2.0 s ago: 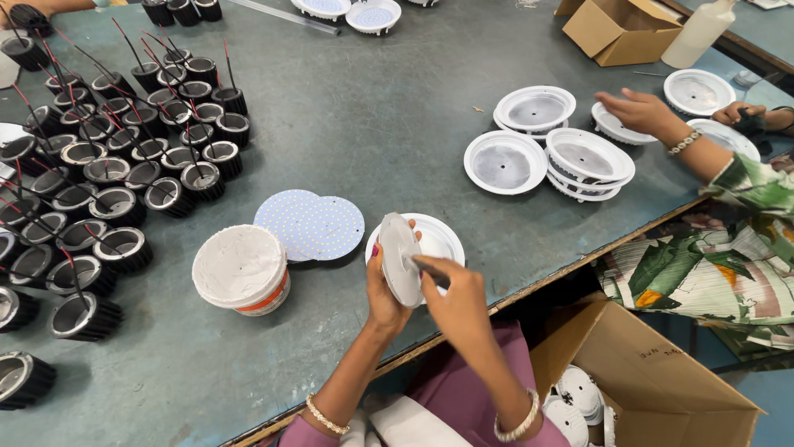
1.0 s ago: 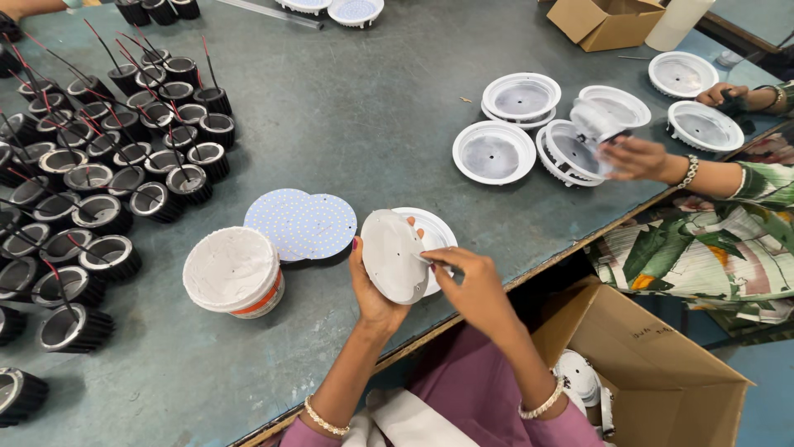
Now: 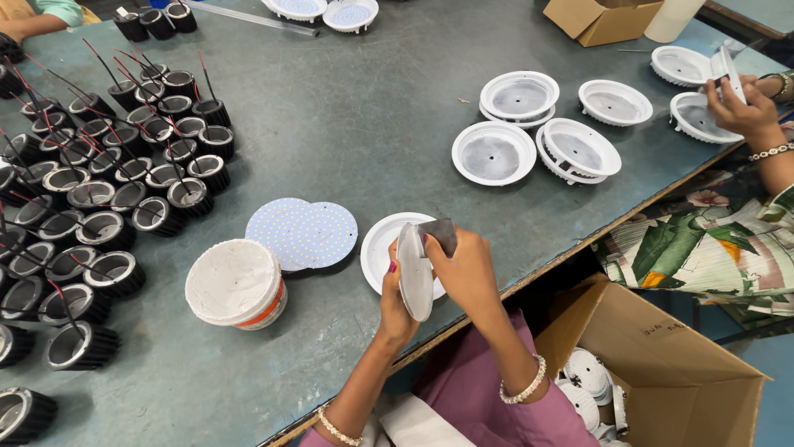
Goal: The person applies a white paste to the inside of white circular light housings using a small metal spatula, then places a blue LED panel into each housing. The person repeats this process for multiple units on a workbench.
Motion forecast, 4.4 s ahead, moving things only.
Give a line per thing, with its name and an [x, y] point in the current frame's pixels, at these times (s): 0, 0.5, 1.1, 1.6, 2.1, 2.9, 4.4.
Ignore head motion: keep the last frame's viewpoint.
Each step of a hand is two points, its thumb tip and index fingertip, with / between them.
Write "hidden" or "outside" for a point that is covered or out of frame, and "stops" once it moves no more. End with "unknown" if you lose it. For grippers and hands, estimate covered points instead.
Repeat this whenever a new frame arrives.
small metal spatula: [435, 236] [446, 263] [453, 287] [425, 299] [403, 315] [506, 209] [522, 214]
round blue LED panel: [414, 271] [419, 271] [410, 269] [398, 267] [392, 264] [425, 253] [370, 178]
white circular light housing: [399, 253] [399, 253] [399, 253] [399, 253] [399, 253] [399, 253] [375, 176]
left hand: [393, 262]/[411, 233] [388, 249]/[428, 240] [367, 239]/[424, 234] [353, 243]/[405, 230] [345, 243]/[394, 228] [445, 274]/[438, 238] [360, 202]/[347, 194]
right hand: [427, 239]/[430, 245] [434, 260]/[426, 240] [455, 293]/[430, 272] [436, 314]/[417, 289] [414, 337]/[400, 304] [523, 211]/[512, 206] [536, 212]/[518, 210]

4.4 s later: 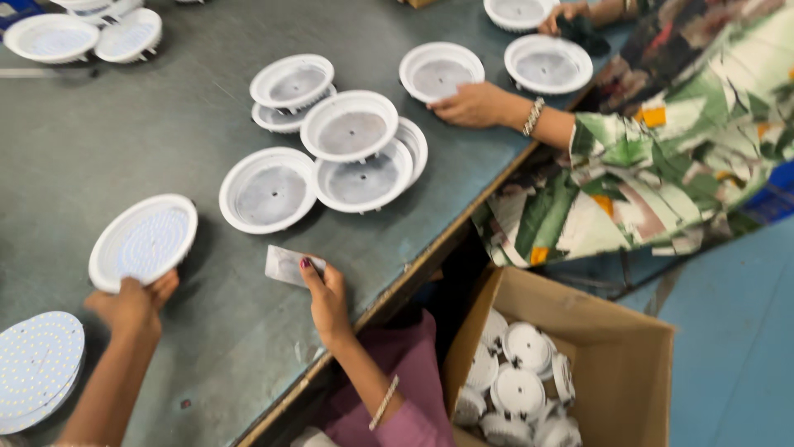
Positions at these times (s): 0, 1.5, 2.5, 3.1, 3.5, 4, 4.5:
small metal spatula: [293, 267] [288, 261] [249, 285] outside outside outside outside
round blue LED panel: [148, 243] hidden [183, 40] stops
white circular light housing: [144, 243] hidden [183, 39] stops
white circular light housing: [293, 81] [144, 259] outside stops
left hand: [135, 279]/[119, 272] [88, 293]/[115, 290] outside outside outside outside outside
right hand: [305, 262]/[293, 260] [301, 258]/[301, 252] [254, 280]/[252, 276] outside outside outside outside

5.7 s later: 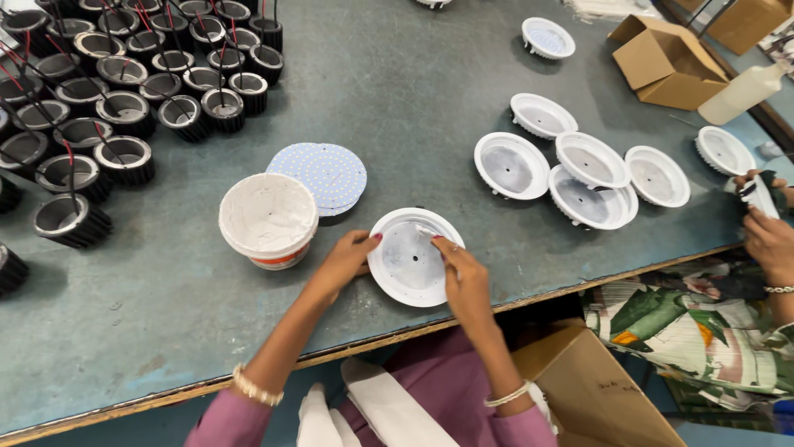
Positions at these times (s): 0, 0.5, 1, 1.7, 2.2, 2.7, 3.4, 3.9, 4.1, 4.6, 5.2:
small metal spatula: [433, 241] [437, 249] [442, 261] [435, 221] [416, 273] [454, 247] [424, 266] [461, 248] [471, 237] [283, 226] [279, 245]
white circular light housing: [416, 257] [431, 264] [429, 248] [423, 237] [420, 235] [419, 233] [418, 234] [412, 235] [410, 234] [408, 235] [396, 230]
left hand: [379, 237]/[375, 239] [415, 227]/[428, 232] [408, 235]/[421, 223] [412, 210]/[423, 196] [403, 203]/[417, 195] [404, 203]/[416, 197] [400, 210]/[409, 196] [396, 207]/[406, 197] [394, 206]/[404, 196] [395, 219]/[396, 198] [394, 227]/[388, 199]
right hand: [448, 260]/[435, 237] [449, 283]/[439, 259] [458, 280]/[455, 262] [431, 222]/[432, 205] [437, 284]/[406, 266] [464, 256]/[451, 239] [420, 271]/[423, 251] [463, 247]/[455, 242] [470, 235]/[463, 232] [331, 249]/[289, 223] [321, 257]/[279, 241]

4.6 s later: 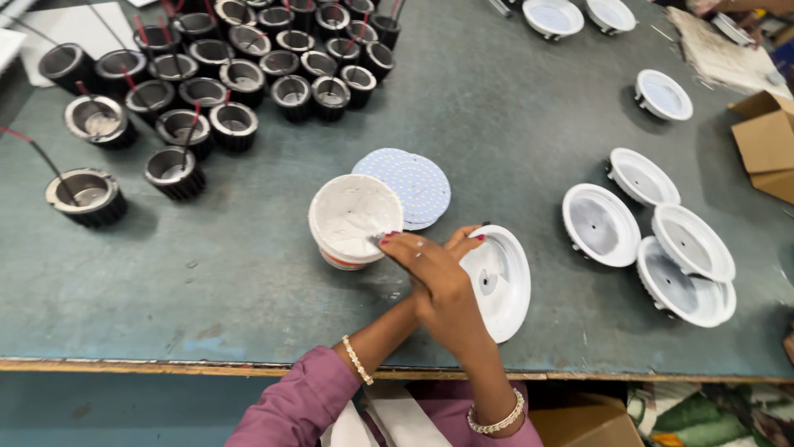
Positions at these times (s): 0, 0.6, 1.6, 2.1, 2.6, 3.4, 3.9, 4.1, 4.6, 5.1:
small metal spatula: [382, 242] [371, 259] [433, 207] [532, 224] [523, 294] [514, 295] [535, 270] [508, 272] [538, 281] [477, 319]
white circular light housing: [495, 283] [493, 279] [509, 276] [488, 281] [498, 287] stops
left hand: [474, 255]/[481, 234] [476, 266]/[479, 236] [474, 241]/[486, 231] [475, 238]/[485, 229] [488, 251]/[496, 237] [498, 260]/[506, 240] [497, 252]/[510, 242] [495, 251]/[509, 241] stops
right hand: [420, 278]/[391, 243] [407, 283]/[374, 256] [436, 216]/[427, 197] [536, 242]/[534, 223] [525, 302]/[515, 278] [512, 306]/[519, 287] [532, 266]/[533, 274] [506, 272]/[511, 261] [530, 276]/[533, 278] [483, 330]/[474, 293]

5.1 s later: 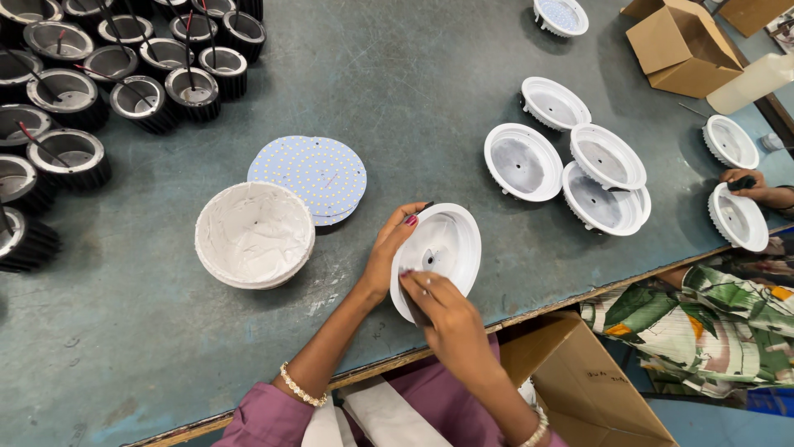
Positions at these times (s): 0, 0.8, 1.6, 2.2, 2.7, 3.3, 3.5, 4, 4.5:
small metal spatula: [414, 302] [457, 310] [468, 273] [462, 288] [454, 283] [430, 281] [445, 288] [430, 317] [446, 308]
right hand: [423, 310]/[405, 277] [470, 316]/[441, 297] [466, 275]/[456, 255] [460, 289]/[454, 269] [451, 283]/[454, 261] [435, 300]/[430, 261] [452, 300]/[441, 280] [431, 316]/[425, 292] [445, 306]/[442, 283]

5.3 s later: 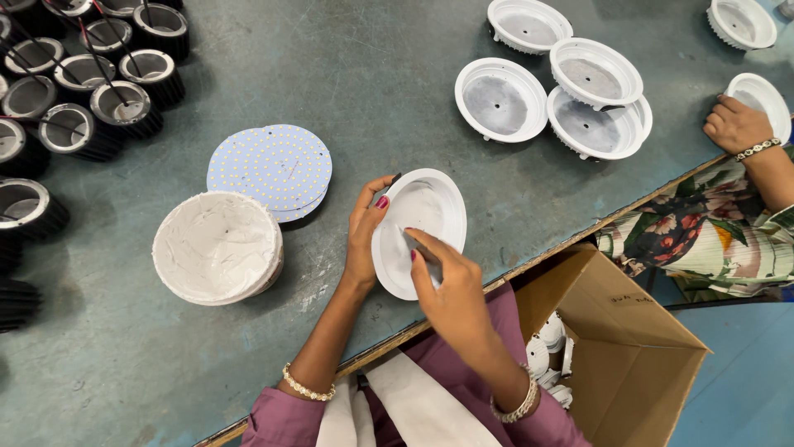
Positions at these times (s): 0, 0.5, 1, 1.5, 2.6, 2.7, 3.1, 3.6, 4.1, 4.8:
small metal spatula: [421, 251] [444, 266] [433, 243] [417, 207] [514, 215] [515, 216] [509, 216] [474, 187] [257, 209] [209, 271]
white circular light housing: [418, 233] [416, 231] [416, 231] [415, 233] [442, 243] stops
round blue LED panel: [283, 168] [283, 168] [283, 168] [283, 168] [283, 168] [283, 168] [298, 155] [418, 267] [216, 386] outside
left hand: [383, 204]/[395, 181] [378, 203]/[391, 180] [379, 202]/[390, 178] [381, 201]/[394, 180] [389, 198]/[379, 178] [372, 183]/[349, 157] [337, 166]/[313, 136] [368, 243]/[377, 255] [98, 445]/[176, 355] outside
right hand: [414, 257]/[407, 231] [462, 283]/[431, 263] [431, 252]/[436, 227] [415, 215]/[415, 191] [517, 217]/[514, 209] [518, 218]/[514, 210] [514, 219]/[509, 210] [491, 196]/[475, 183] [254, 216]/[228, 198] [218, 283]/[160, 272]

